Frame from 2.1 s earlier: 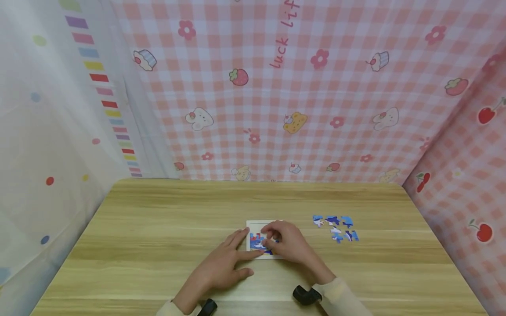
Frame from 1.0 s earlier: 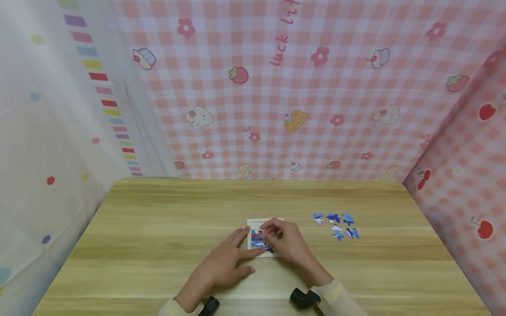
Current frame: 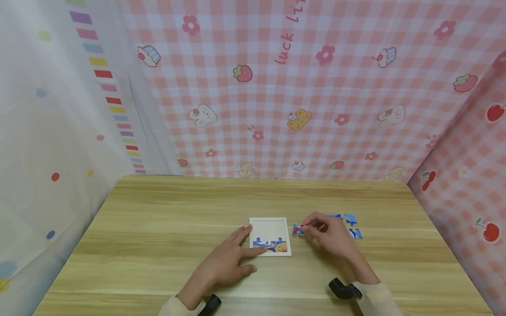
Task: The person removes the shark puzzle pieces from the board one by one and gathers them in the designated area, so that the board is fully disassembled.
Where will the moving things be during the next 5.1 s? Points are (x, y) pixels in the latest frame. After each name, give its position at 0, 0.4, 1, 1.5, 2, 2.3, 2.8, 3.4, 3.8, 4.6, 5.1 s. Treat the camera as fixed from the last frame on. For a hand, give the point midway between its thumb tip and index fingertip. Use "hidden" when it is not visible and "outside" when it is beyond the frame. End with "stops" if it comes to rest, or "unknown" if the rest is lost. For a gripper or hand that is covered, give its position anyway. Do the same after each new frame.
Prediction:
blue puzzle piece with red figure: (300, 230) (316, 229) (324, 232) stops
blue and orange corner puzzle piece: (281, 247) (281, 247) (281, 247) (281, 247) (281, 247) (281, 247) (281, 247) (281, 248) (282, 247) (308, 233) (336, 238)
right hand: (299, 224) (316, 224) (325, 225) (324, 226) (317, 222) (305, 226) (286, 235) (281, 242) (282, 240) (307, 229) (334, 232)

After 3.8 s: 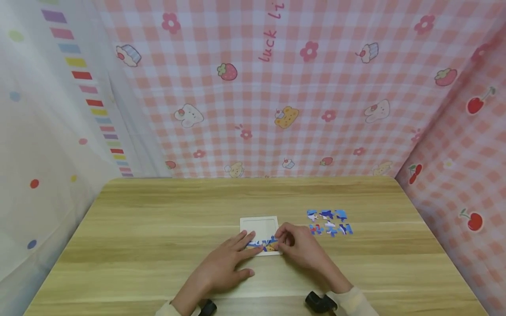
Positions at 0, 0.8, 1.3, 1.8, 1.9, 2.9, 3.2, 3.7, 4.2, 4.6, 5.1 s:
blue and orange corner puzzle piece: (273, 245) (299, 230) (326, 234) (348, 243) (348, 243) (352, 244) stops
right hand: (274, 239) (298, 226) (324, 228) (344, 233) (344, 233) (345, 233) (336, 231) (307, 231) (276, 231) (265, 239) (264, 239)

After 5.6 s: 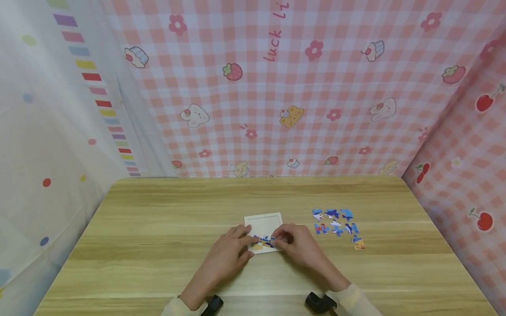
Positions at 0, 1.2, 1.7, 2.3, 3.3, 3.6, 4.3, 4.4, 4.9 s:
blue, white and yellow edge puzzle piece: (268, 241) (322, 232) (339, 245) stops
right hand: (271, 237) (324, 229) (338, 236) (338, 236) (302, 233) (284, 232) (257, 240) stops

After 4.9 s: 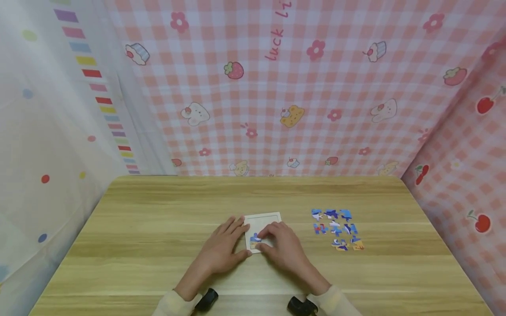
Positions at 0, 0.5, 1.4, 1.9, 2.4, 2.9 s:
blue and sandy yellow corner puzzle piece: (255, 241) (256, 242) (287, 236) (304, 237) (322, 241) (324, 245)
right hand: (256, 238) (255, 237) (285, 231) (302, 232) (319, 236) (320, 238)

